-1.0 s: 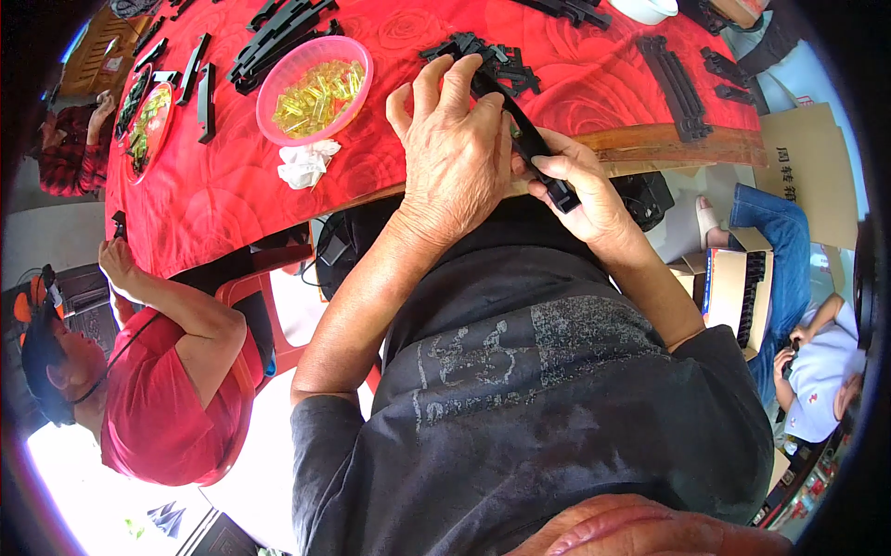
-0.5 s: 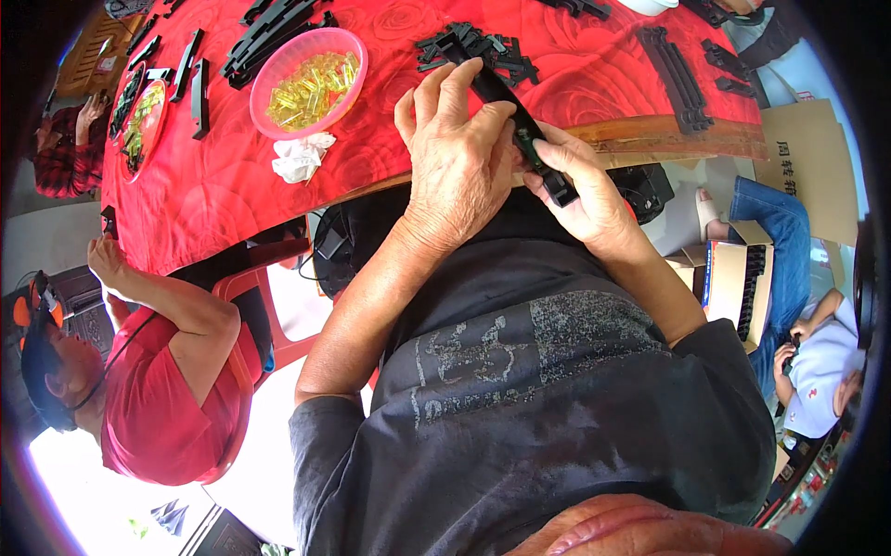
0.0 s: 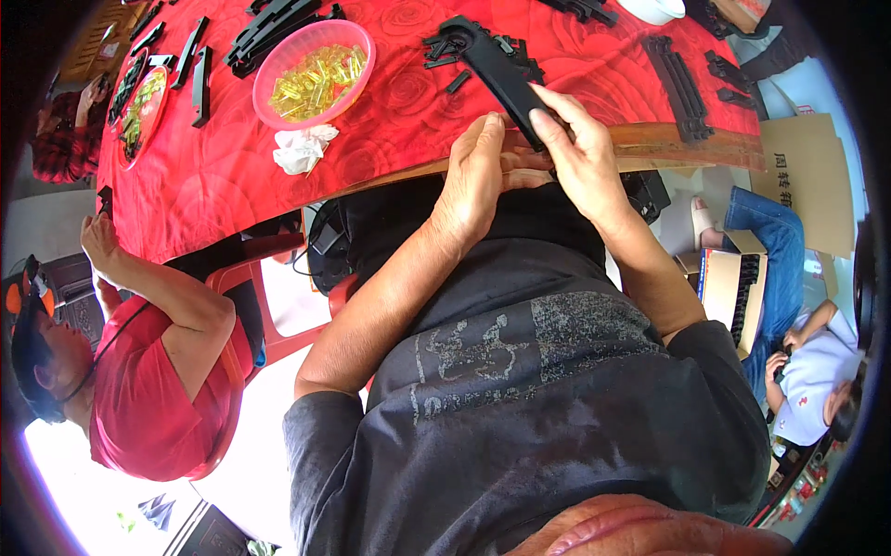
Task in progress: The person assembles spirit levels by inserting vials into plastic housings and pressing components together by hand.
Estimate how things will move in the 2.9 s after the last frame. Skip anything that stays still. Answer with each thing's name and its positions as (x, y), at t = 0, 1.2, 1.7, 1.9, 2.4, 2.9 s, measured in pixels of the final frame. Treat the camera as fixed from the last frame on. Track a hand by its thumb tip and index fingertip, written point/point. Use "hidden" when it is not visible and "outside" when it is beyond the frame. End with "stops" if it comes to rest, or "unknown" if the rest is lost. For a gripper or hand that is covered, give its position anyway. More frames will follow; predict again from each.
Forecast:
black plastic spirit level housing: (508, 89) (520, 118) (519, 115) (521, 112) (520, 120) (523, 146)
small yellow-green vial: hidden (505, 107) (524, 129) (523, 121) hidden hidden
left hand: (497, 117)/(521, 118) (489, 98)/(495, 90) (509, 126)/(509, 116) (519, 132)/(512, 113) (520, 125)/(497, 111) (503, 121)/(498, 101)
right hand: (539, 113)/(529, 91) (544, 128)/(527, 129) (542, 131)/(518, 128) (549, 130)/(524, 125) (560, 118)/(519, 132) (585, 114)/(531, 149)

